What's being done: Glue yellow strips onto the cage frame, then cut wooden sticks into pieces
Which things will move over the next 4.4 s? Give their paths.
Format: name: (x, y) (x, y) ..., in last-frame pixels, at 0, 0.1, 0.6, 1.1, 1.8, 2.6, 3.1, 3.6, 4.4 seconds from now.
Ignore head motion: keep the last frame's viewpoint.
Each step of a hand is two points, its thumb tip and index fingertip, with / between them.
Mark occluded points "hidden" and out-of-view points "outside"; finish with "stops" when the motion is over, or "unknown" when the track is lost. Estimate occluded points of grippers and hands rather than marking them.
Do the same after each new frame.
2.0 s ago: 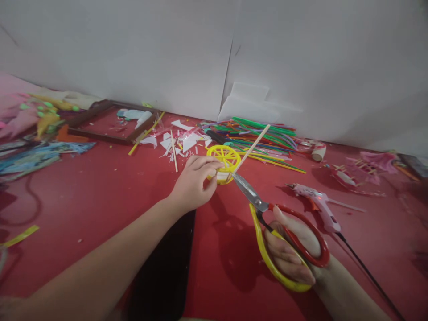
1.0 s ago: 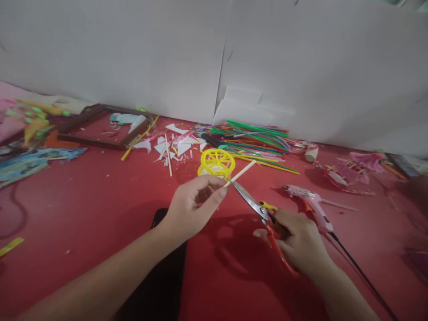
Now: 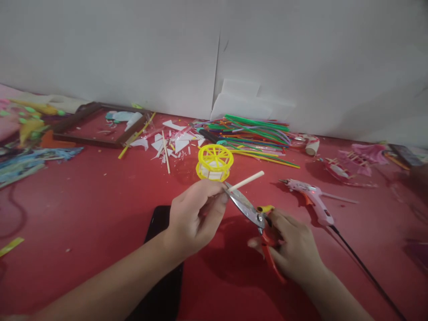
scissors with red and yellow handles: (261, 223) (261, 223) (264, 225) (264, 224) (279, 203) (259, 211) (257, 210) (261, 206) (268, 199)
long wooden stick: (234, 188) (235, 189) (240, 192) (237, 192) (232, 163) (247, 144) (243, 148) (245, 135) (249, 107)
left hand: (221, 197)/(227, 198) (222, 197)/(228, 199) (225, 200)/(233, 199) (224, 199)/(227, 202) (172, 152)/(187, 154) (204, 183)/(211, 159) (209, 183)/(212, 159) (212, 182)/(209, 159) (214, 183)/(206, 159)
right hand: (252, 233)/(265, 230) (251, 235)/(266, 232) (252, 237)/(271, 236) (250, 236)/(269, 235) (285, 205)/(278, 240) (269, 200)/(287, 251) (266, 201)/(282, 249) unknown

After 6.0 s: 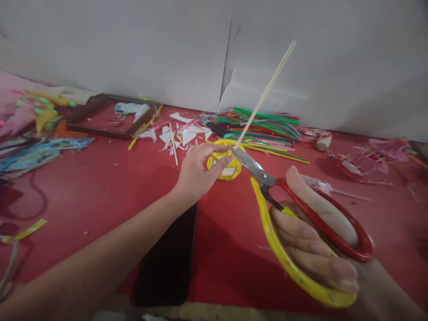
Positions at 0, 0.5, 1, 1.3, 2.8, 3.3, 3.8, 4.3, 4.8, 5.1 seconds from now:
scissors with red and yellow handles: (276, 192) (282, 193) (281, 193) (281, 192) hidden (280, 187) (275, 189) (275, 189) (275, 189) (317, 170)
long wooden stick: (265, 95) (272, 85) (265, 85) (261, 85) hidden (267, 93) (258, 97) (258, 97) (257, 97) (313, 81)
left hand: (228, 159)/(228, 154) (240, 154)/(241, 151) (235, 153)/(238, 147) (235, 152)/(237, 150) (236, 154)/(236, 148) (208, 142)/(213, 139) (209, 147)/(213, 138) (208, 147)/(213, 140) (212, 150)/(214, 134) (236, 172)/(237, 153)
right hand: (282, 186)/(314, 239) (281, 195)/(320, 242) unknown

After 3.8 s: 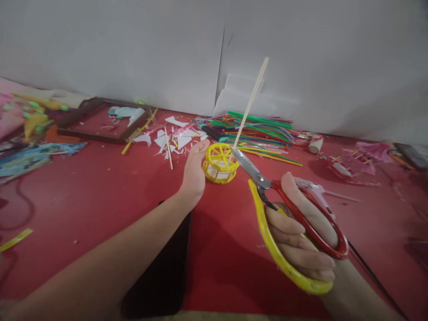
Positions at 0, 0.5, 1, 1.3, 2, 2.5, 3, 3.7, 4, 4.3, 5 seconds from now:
scissors with red and yellow handles: (269, 193) (269, 193) (269, 192) (309, 173) (283, 192) (266, 200) (268, 205) stops
yellow cage frame: (221, 163) (221, 163) (222, 163) (225, 162) (222, 149) stops
long wooden stick: (251, 103) (250, 104) (250, 103) (302, 88) (243, 164) (236, 168) (243, 180) (247, 184) (248, 184) (254, 191) (254, 190)
left hand: (204, 151)/(208, 142) (203, 151)/(208, 144) (207, 154)/(209, 138) (232, 175)/(232, 157) (215, 140)/(225, 135) (229, 175)/(233, 175) (236, 189)/(237, 192) (239, 193)/(238, 196) (238, 193)/(240, 195) (240, 197)/(247, 199) (241, 197)/(247, 198)
right hand: (269, 184)/(286, 235) (281, 175)/(302, 229) (272, 180)/(302, 230) (322, 160)/(327, 202) (277, 203)/(295, 209) (259, 208)/(271, 209) (255, 218)/(275, 215) (264, 219)/(265, 216) (264, 217)/(270, 219) (262, 217)/(271, 216) (265, 219)/(273, 217)

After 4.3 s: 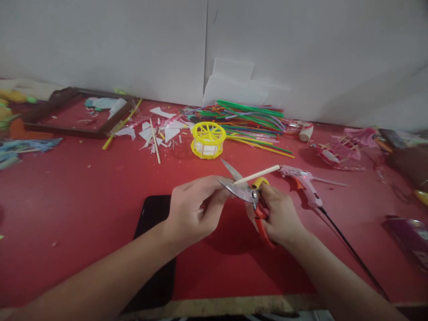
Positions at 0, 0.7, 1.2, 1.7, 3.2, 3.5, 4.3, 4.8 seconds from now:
scissors with red and yellow handles: (255, 196) (255, 195) (255, 195) (255, 196) (257, 196) (251, 189) (254, 178) (255, 175)
long wooden stick: (239, 181) (240, 180) (241, 181) (241, 182) (242, 184) (235, 176) (225, 171) (214, 183)
left hand: (226, 188)/(232, 190) (227, 188)/(233, 189) (226, 190)/(235, 191) (225, 188)/(237, 193) (227, 190)/(234, 193) (223, 182)/(229, 184) (219, 176)/(222, 174) (227, 186)/(228, 185)
right hand: (252, 207)/(260, 206) (255, 208)/(262, 206) (250, 210)/(257, 201) (252, 210)/(259, 203) (255, 210)/(265, 205) (242, 205)/(253, 191) (252, 189)/(268, 173) (263, 189)/(261, 178)

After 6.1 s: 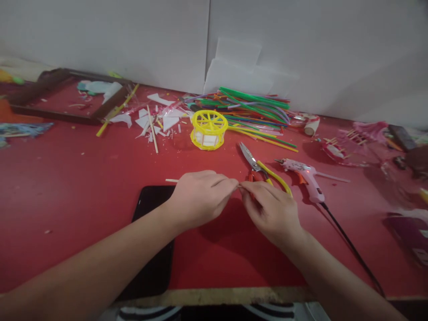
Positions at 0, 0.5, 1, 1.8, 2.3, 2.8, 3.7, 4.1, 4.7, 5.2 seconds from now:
long wooden stick: (215, 183) (216, 182) (212, 172) (256, 149) (264, 170) (297, 161) (293, 160) stops
left hand: (231, 189)/(233, 187) (228, 185)/(230, 189) (230, 181)/(238, 183) (238, 188)/(239, 186) (236, 194)/(233, 194) (232, 181)/(228, 167) (234, 185)/(231, 176) (236, 189)/(231, 182) (236, 190)/(228, 176) (239, 191)/(230, 180)
right hand: (247, 191)/(238, 188) (247, 189)/(236, 188) (248, 187)/(246, 181) (247, 185)/(248, 182) (239, 190)/(237, 183) (265, 172)/(262, 171) (263, 174)/(259, 173) stops

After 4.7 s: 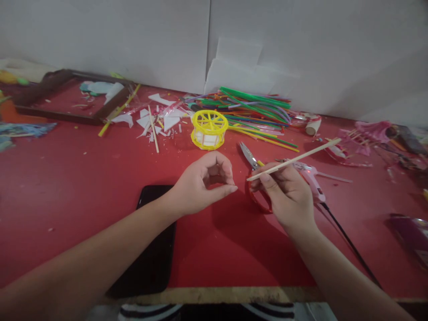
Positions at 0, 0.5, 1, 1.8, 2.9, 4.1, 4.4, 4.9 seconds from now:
long wooden stick: (294, 160) (293, 160) (293, 160) (290, 160) (233, 161) (246, 179) (241, 177) (242, 171)
left hand: (236, 190)/(227, 176) (239, 191)/(229, 180) (232, 177)/(232, 168) (191, 133)/(201, 128) (243, 191)/(236, 177) (227, 194)/(226, 187) (222, 193)/(224, 187) (225, 193)/(234, 180)
right hand: (262, 174)/(258, 173) (262, 173)/(259, 172) (263, 173)/(259, 174) (261, 174)/(259, 173) (236, 200)/(243, 167) (236, 192)/(232, 192) stops

